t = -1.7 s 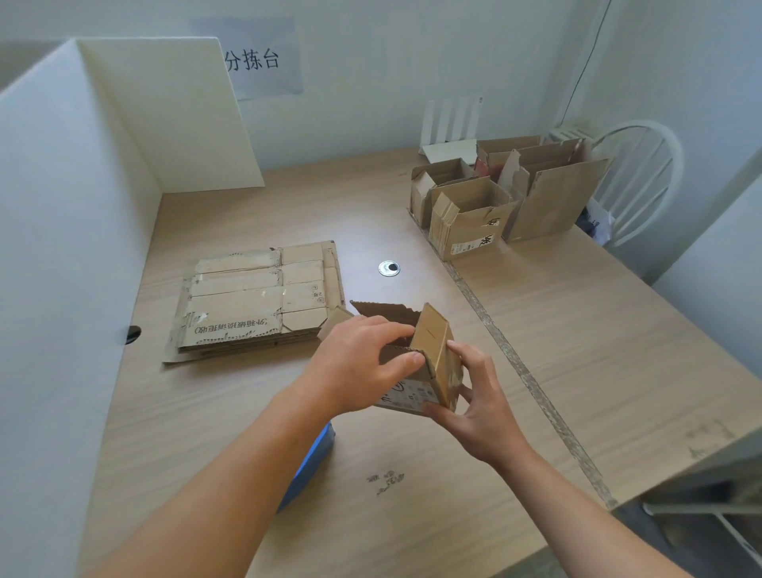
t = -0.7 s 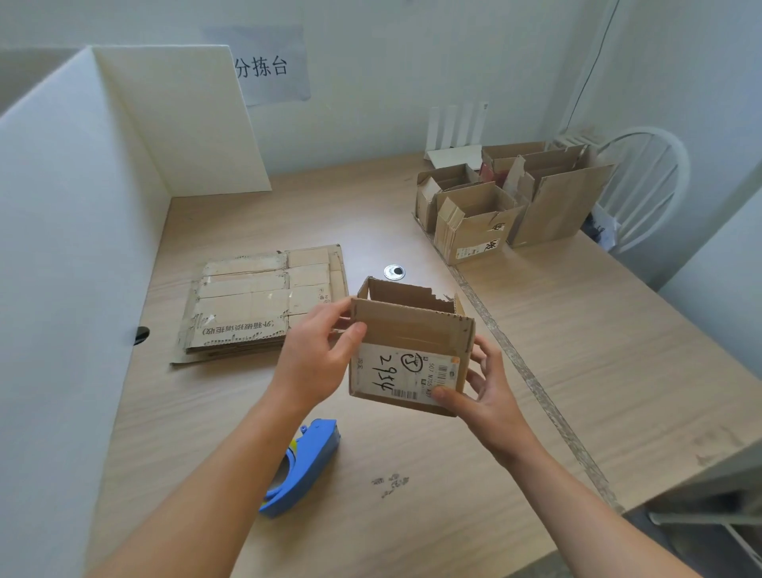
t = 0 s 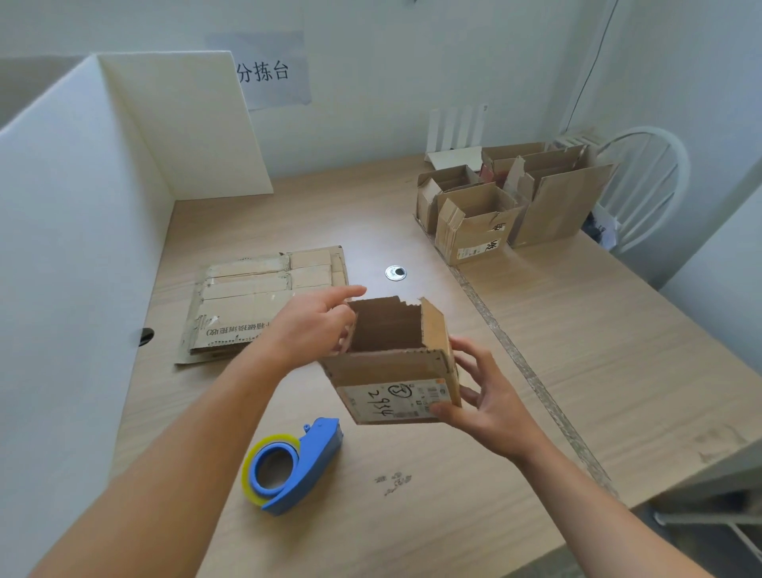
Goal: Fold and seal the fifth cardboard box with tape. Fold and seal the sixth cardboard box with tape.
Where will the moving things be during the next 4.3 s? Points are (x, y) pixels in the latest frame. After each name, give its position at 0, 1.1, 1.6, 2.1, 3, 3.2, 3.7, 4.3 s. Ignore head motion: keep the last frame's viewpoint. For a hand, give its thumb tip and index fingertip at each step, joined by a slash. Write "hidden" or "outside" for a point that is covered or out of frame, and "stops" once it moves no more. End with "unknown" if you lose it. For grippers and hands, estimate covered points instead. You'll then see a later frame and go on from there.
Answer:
small cardboard box with handwritten label: (391, 361) (495, 304) (532, 255) (508, 248) (494, 248) stops
long brown cardboard box: (250, 312) (250, 312) (250, 312) (250, 312) (250, 312) (250, 312) (250, 312) (269, 310)
left hand: (343, 308)/(366, 284) (430, 312)/(428, 298) (494, 261)/(487, 255) (489, 266)/(478, 262) (475, 272)/(464, 269) (467, 270)/(456, 267) (365, 303)/(355, 303) (219, 316)/(205, 305)
right hand: (431, 404)/(446, 338) (518, 335)/(545, 296) (559, 276)/(569, 244) (538, 263)/(538, 235) (515, 259)/(517, 232) (530, 257)/(537, 238) (430, 287)/(430, 283) (314, 296)/(323, 293)

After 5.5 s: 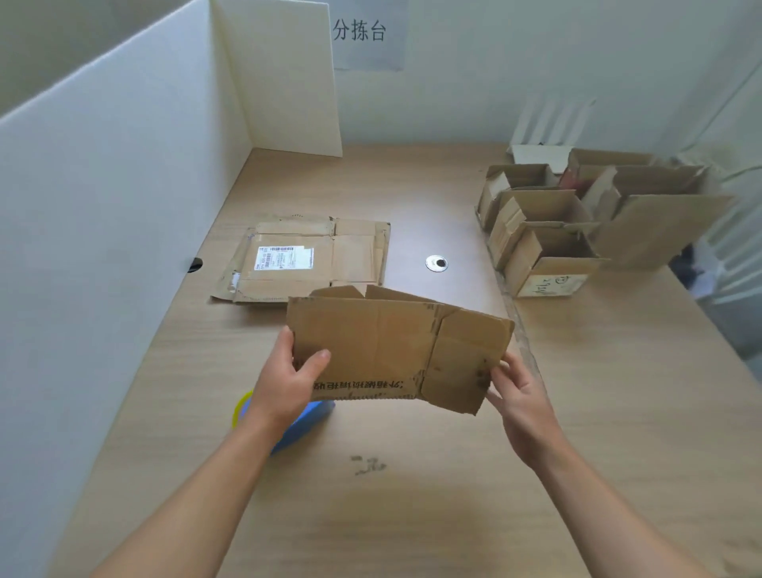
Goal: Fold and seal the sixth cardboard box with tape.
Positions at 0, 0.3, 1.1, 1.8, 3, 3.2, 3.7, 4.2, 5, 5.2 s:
long brown cardboard box: (399, 350) (413, 398) (407, 446) (413, 454) (398, 444) (395, 444) (395, 446) (395, 447) (410, 451) (412, 452)
blue tape dispenser with yellow roll: (298, 421) (298, 421) (298, 421) (298, 421) (298, 421) (298, 421) (298, 421) (290, 415) (342, 431) (343, 431)
left hand: (323, 354)/(322, 335) (317, 418)/(325, 400) (356, 468)/(344, 408) (371, 447)/(346, 378) (365, 449)/(354, 432) (368, 451)/(353, 427) (347, 431)/(342, 411) (303, 423)/(300, 375) (337, 463)/(367, 432) (340, 465)/(370, 437)
right hand: (493, 366)/(476, 347) (506, 415)/(494, 402) (466, 414)/(481, 381) (482, 428)/(461, 414) (407, 461)/(404, 434) (409, 461)/(405, 438) (410, 460)/(404, 438) (412, 458)/(405, 437) (420, 442)/(409, 411) (417, 446)/(406, 412)

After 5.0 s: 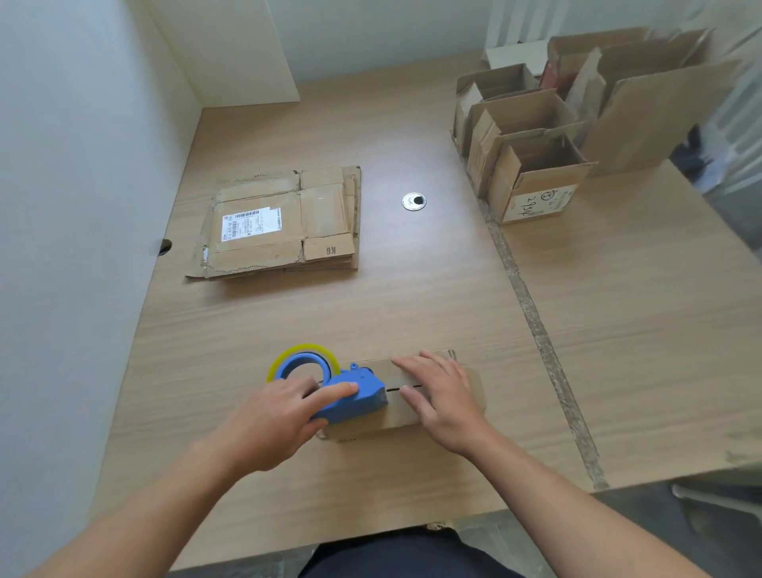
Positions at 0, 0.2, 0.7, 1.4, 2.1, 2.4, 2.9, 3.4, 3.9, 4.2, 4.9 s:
long brown cardboard box: (396, 396) (399, 396) (404, 393) (402, 387) (407, 393) (401, 398) (403, 383) (398, 399) (394, 401) (390, 402) (408, 407)
blue tape dispenser with yellow roll: (330, 386) (332, 386) (347, 388) (349, 389) (348, 393) (354, 391) (356, 393) (323, 408) (316, 412) (316, 413) (330, 391)
left hand: (321, 418)/(348, 384) (324, 419)/(351, 389) (338, 422)/(369, 394) (348, 429)/(370, 394) (321, 414)/(369, 409) (316, 407)/(375, 407) (343, 421)/(378, 391) (331, 399)/(358, 368) (319, 409)/(346, 370) (320, 411)/(350, 375) (352, 382)/(365, 354)
right hand: (403, 385)/(392, 357) (401, 390)/(389, 358) (399, 393)/(384, 370) (400, 375)/(398, 363) (407, 378)/(393, 345) (401, 391)/(371, 369) (407, 379)/(402, 383) (412, 377)/(408, 383) (389, 419)/(402, 387) (389, 416)/(401, 384) (404, 378)/(413, 390)

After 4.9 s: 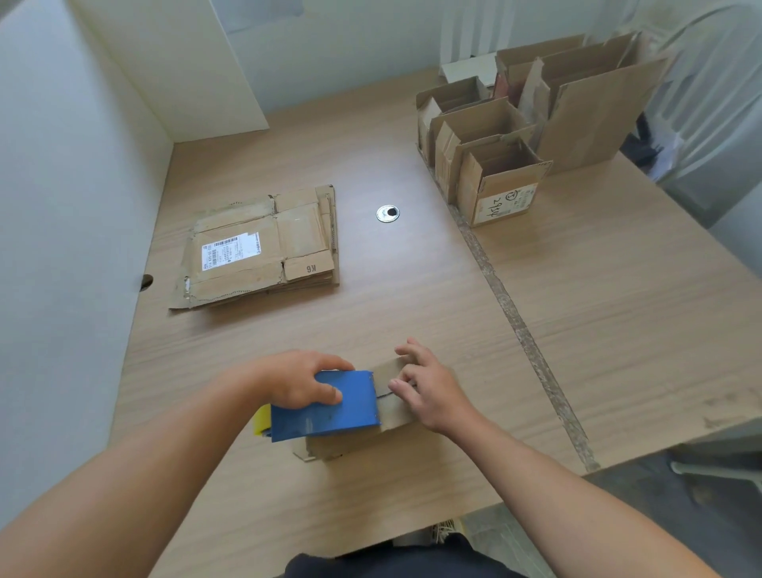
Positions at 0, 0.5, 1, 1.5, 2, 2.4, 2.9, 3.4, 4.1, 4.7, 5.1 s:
long brown cardboard box: (383, 411) (383, 411) (383, 411) (407, 401) (388, 399) (361, 398) (349, 397) (336, 396) (329, 397) (318, 398) (341, 405)
blue tape dispenser with yellow roll: (321, 405) (341, 402) (343, 402) (344, 400) (320, 401) (280, 403) (237, 413) (220, 425) (203, 427) (253, 429) (267, 429)
left hand: (342, 393)/(352, 365) (358, 387)/(366, 356) (363, 385)/(371, 357) (365, 384)/(374, 358) (337, 388)/(352, 360) (300, 392)/(320, 366) (251, 405)/(279, 382) (234, 419)/(261, 396) (223, 418)/(249, 399) (268, 410)/(287, 396) (269, 399)/(274, 403)
right hand: (392, 384)/(402, 395) (434, 357)/(446, 380) (437, 378)/(442, 382) (418, 388)/(411, 350) (398, 416)/(397, 372) (397, 417)/(383, 385) (395, 417)/(374, 383) (392, 415)/(370, 386) (390, 418)/(369, 388) (384, 421)/(368, 391) (395, 416)/(366, 388)

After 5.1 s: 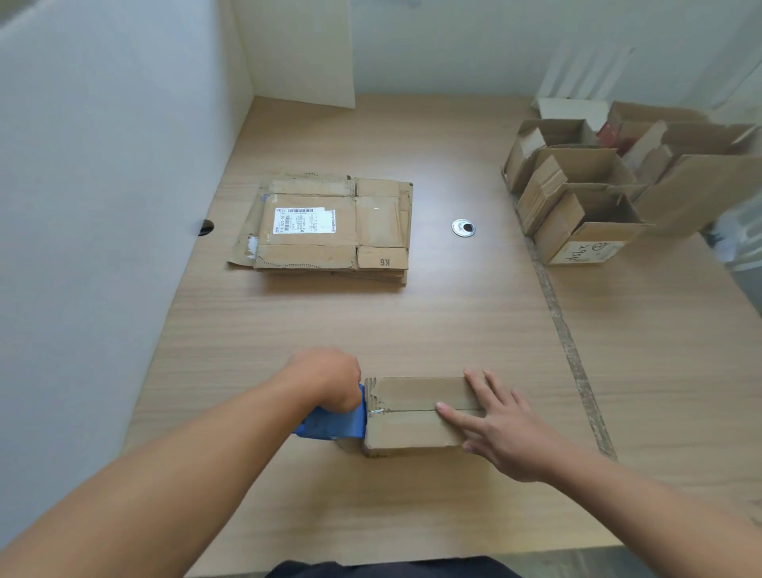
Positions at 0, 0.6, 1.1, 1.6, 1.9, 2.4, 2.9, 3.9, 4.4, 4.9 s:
long brown cardboard box: (423, 414) (440, 416) (436, 416) (441, 413) (441, 413) (437, 415) (420, 410) (415, 395) (419, 382) (423, 372)
blue tape dispenser with yellow roll: (333, 417) (334, 385) (383, 384) (384, 377) (385, 381) (383, 388) (353, 387) (304, 358) (297, 361) (303, 356)
left hand: (343, 387)/(342, 391) (334, 368)/(332, 332) (398, 398)/(404, 352) (394, 394)/(402, 348) (394, 403)/(399, 356) (393, 412)/(398, 365) (360, 421)/(379, 372) (304, 363)/(301, 316) (298, 367)/(293, 321) (304, 363)/(300, 317)
right hand: (460, 436)/(436, 400) (466, 439)/(491, 374) (486, 407)/(475, 393) (490, 411)/(485, 397) (487, 416)/(484, 396) (478, 413)/(480, 426) (476, 405)/(481, 416) (353, 411)/(391, 362) (358, 403)/(384, 364) (378, 443)/(387, 387)

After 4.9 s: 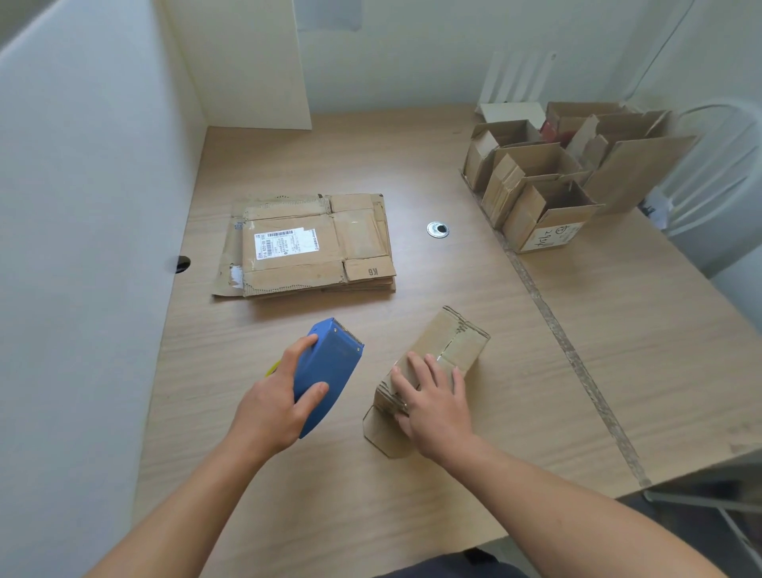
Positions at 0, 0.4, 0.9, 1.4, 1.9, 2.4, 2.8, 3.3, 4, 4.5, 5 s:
long brown cardboard box: (432, 369) (418, 356) (420, 359) (427, 362) (427, 362) (427, 362) (427, 362) (427, 362) (427, 362) (423, 360) (418, 356)
blue tape dispenser with yellow roll: (320, 373) (322, 375) (348, 387) (368, 389) (386, 408) (345, 417) (350, 416) stops
left hand: (322, 381)/(312, 335) (323, 384)/(320, 339) (353, 412)/(369, 387) (364, 422)/(387, 407) (376, 435)/(400, 394) (361, 407)/(380, 388) (374, 399)/(382, 382) (371, 399)/(382, 383) (372, 396)/(381, 380) (372, 396)/(380, 376) (368, 401)/(379, 378)
right hand: (401, 446)/(400, 390) (417, 433)/(395, 389) (431, 374)/(425, 347) (427, 400)/(409, 386) (432, 386)/(429, 388) (474, 391)/(477, 398) (468, 401)/(471, 407) (459, 404)/(457, 394) (449, 407)/(447, 415) (454, 407)/(439, 369) (436, 413)/(416, 375)

